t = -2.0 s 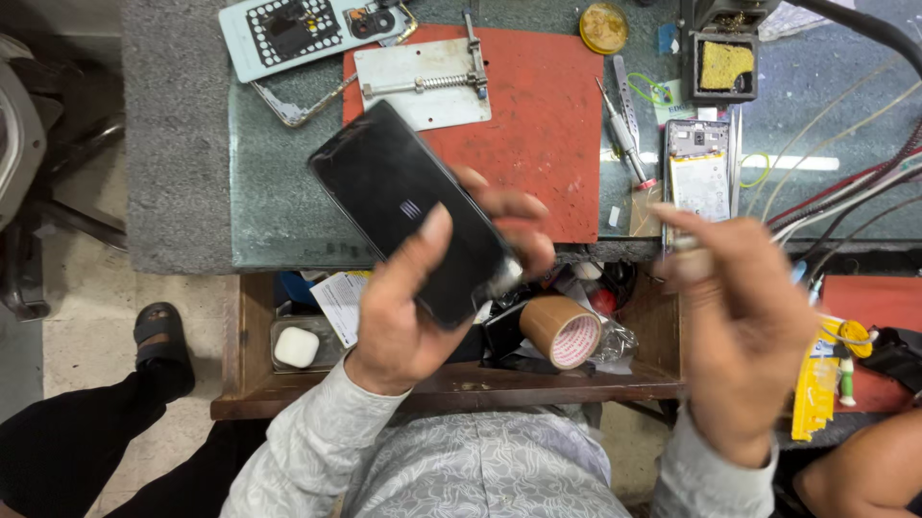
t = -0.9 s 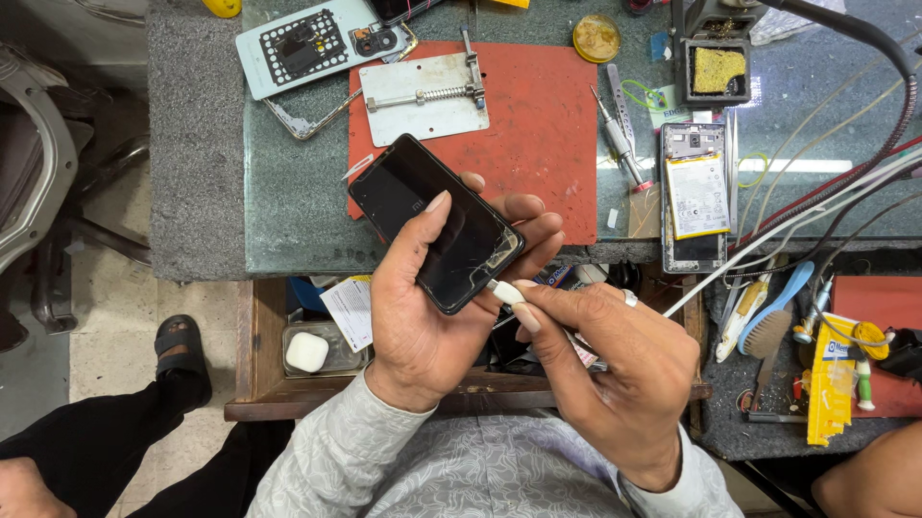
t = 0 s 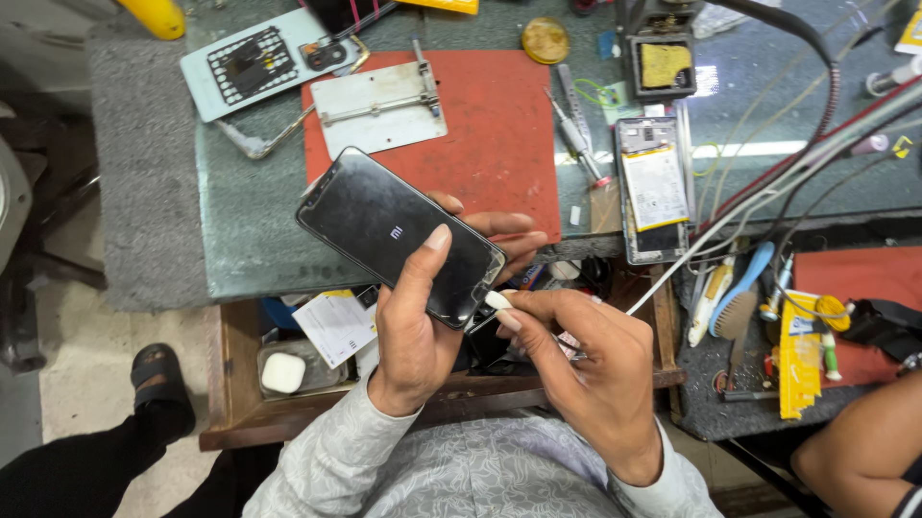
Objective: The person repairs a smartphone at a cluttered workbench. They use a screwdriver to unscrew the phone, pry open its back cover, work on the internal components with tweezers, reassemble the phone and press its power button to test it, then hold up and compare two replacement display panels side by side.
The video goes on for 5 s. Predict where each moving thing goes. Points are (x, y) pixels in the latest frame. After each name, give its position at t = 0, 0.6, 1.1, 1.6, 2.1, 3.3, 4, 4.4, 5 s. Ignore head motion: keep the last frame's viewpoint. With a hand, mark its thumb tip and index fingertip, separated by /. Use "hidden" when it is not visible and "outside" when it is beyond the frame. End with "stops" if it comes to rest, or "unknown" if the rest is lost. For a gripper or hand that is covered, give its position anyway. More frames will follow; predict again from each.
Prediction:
black smartphone with cracked screen: (401, 236) (586, 286) (824, 293) (791, 199) (759, 125) (744, 119) stops
white charging cable: (677, 269) (776, 251) outside (919, 148) (893, 154) (733, 139) stops
small thin clear strip: (300, 119) (300, 119) (300, 119) (300, 119) (300, 119) (300, 119) (306, 170) (309, 172) (276, 181)
left hand: (433, 236)/(459, 201) (619, 346)/(632, 287) (569, 381)/(588, 327) (514, 360)/(532, 320) (513, 357)/(529, 317) (508, 348)/(525, 320) (309, 192)/(287, 182) (304, 185)/(286, 190) (290, 183)/(274, 186)
right hand: (506, 315)/(513, 286) (605, 375)/(661, 269) (780, 333)/(885, 301) (778, 251)/(858, 194) (741, 175)/(793, 141) (797, 246)/(808, 244) (521, 302)/(524, 293) (502, 277)/(503, 267) (318, 181)/(287, 157)

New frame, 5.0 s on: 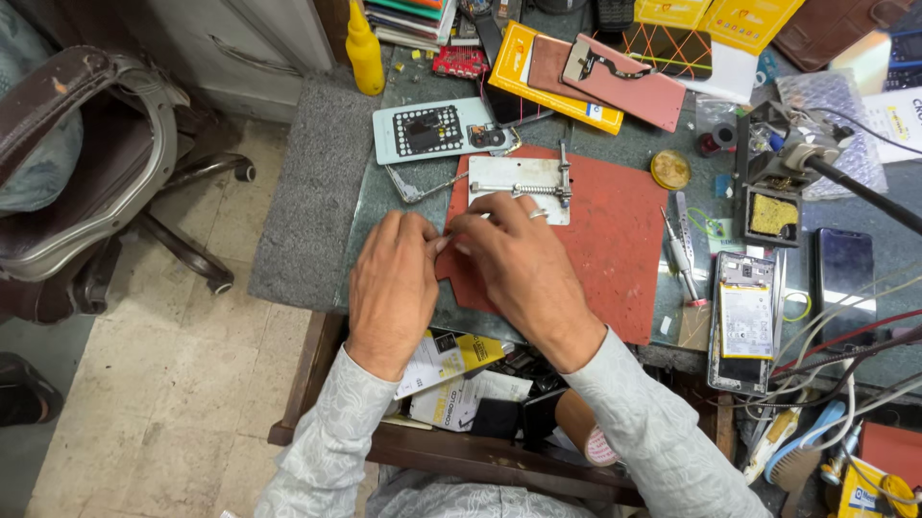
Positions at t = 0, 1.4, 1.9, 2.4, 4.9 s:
left hand: (438, 240)/(425, 239) (410, 212)/(411, 207) stops

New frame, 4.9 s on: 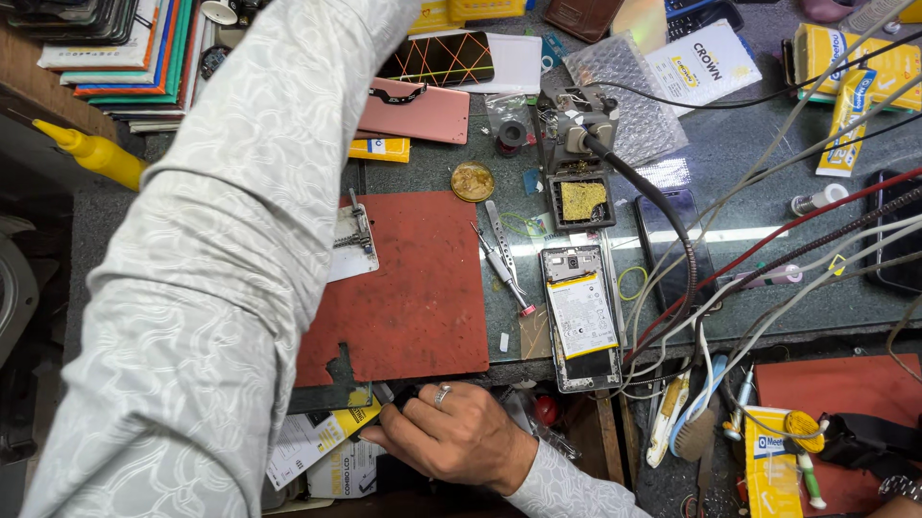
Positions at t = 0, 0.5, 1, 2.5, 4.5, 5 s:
yellow display box: (486, 9) (483, 32) (476, 81) (418, 410) hidden hidden
right hand: (372, 433)/(391, 413) (370, 430)/(390, 409) (446, 354)/(516, 324) (375, 431)/(446, 356) (412, 371)/(439, 335) (408, 375)/(436, 333)

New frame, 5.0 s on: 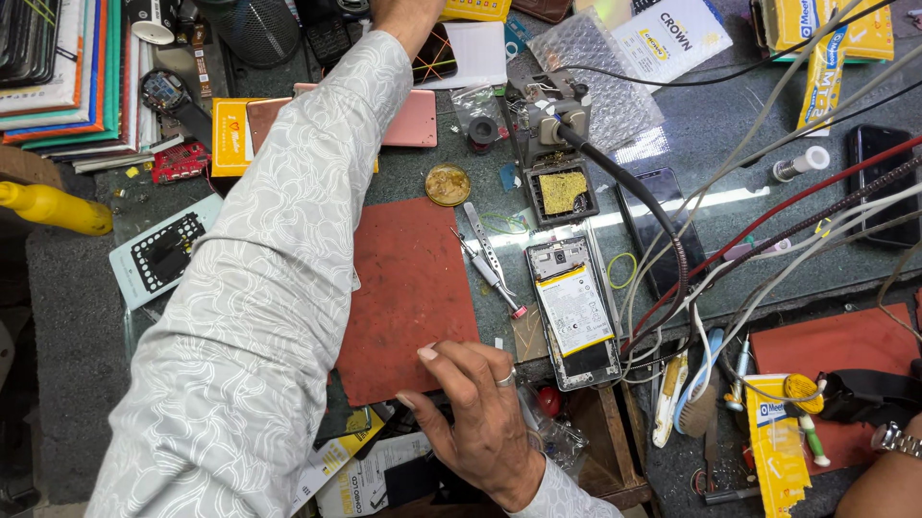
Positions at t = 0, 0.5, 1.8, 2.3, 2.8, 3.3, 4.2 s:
pink display panel: (401, 118) (401, 118) (331, 91) (347, 138) (334, 118) (391, 429) (250, 446)
copper display panel: (265, 124) (265, 124) (265, 124) (318, 132) (361, 140) (399, 423) (386, 388)
right hand: (406, 394)/(429, 351) (408, 398)/(426, 368) (411, 435)/(425, 408) (411, 440)/(424, 408) (439, 423)/(456, 390) (418, 448)/(440, 329) (417, 424)/(426, 344)

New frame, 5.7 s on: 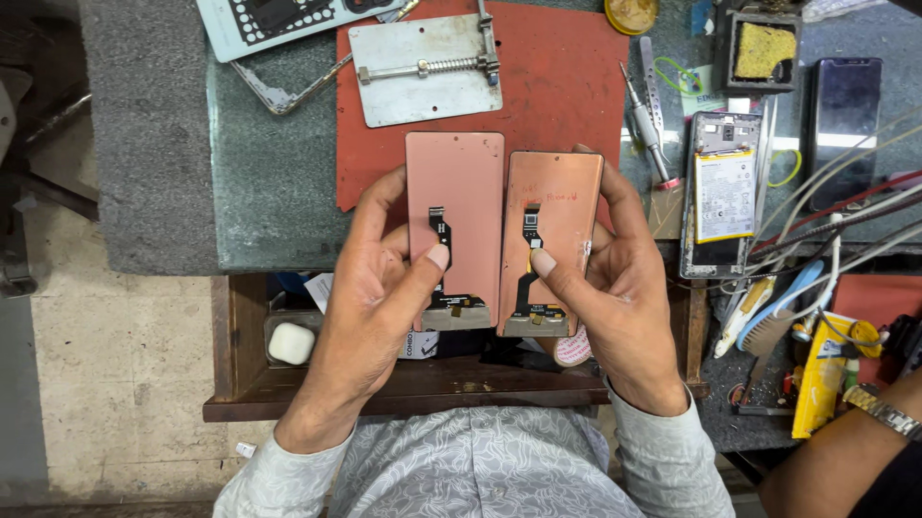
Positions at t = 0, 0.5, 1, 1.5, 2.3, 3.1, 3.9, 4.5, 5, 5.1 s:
pink display panel: (454, 230) (456, 232) (454, 234) (454, 237) (457, 239) (459, 238) (457, 244) (466, 259) (472, 264) (484, 260)
copper display panel: (547, 243) (547, 245) (549, 246) (552, 246) (554, 246) (553, 248) (548, 252) (541, 272) (545, 278) (562, 270)
left hand: (444, 249)/(421, 167) (436, 272)/(425, 171) (433, 276)/(426, 177) (434, 269)/(428, 179) (439, 268)/(432, 175) (437, 270)/(431, 176) (440, 255)/(432, 188) (445, 239)/(447, 221) (452, 246)/(454, 246) (458, 258)/(457, 252)
right hand: (540, 257)/(586, 160) (539, 256)/(579, 163) (541, 256)/(579, 169) (542, 256)/(582, 165) (546, 257)/(586, 166) (547, 259)/(586, 168) (536, 260)/(577, 171) (526, 270)/(566, 175) (528, 269)/(558, 200) (543, 273)/(571, 220)

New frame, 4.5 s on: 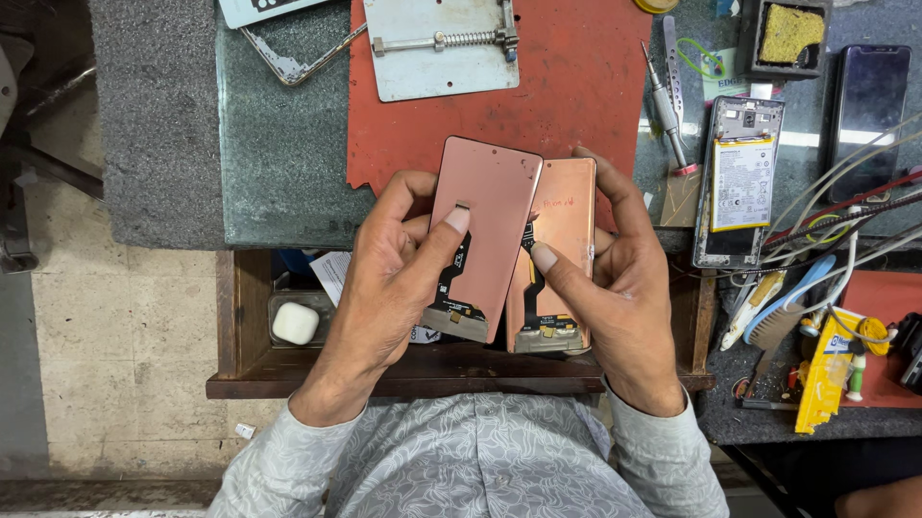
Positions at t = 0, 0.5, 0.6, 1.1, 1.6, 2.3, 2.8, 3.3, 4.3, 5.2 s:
pink display panel: (480, 239) (485, 244) (499, 239) (529, 310) (532, 314) (530, 401) (523, 285) (496, 191) (496, 281) (507, 341)
copper display panel: (555, 255) (558, 261) (576, 253) (645, 316) (641, 319) (643, 344) (668, 264) (551, 276) (525, 287) (525, 339)
left hand: (459, 217)/(461, 200) (466, 224)/(467, 225) (472, 236)/(471, 231) (497, 291)/(499, 278) (482, 285)/(495, 285) (476, 341)/(498, 355) (482, 292)/(482, 280) (481, 239)/(504, 217) (487, 272)/(547, 250) (502, 355)/(557, 316)
right hand: (540, 251)/(584, 156) (542, 251)/(574, 181) (557, 255)/(587, 202) (608, 280)/(636, 289) (595, 287)/(634, 296) (581, 298)/(667, 302) (615, 266)/(675, 246) (534, 268)/(633, 168) (504, 372)/(545, 242) (540, 351)/(563, 219)

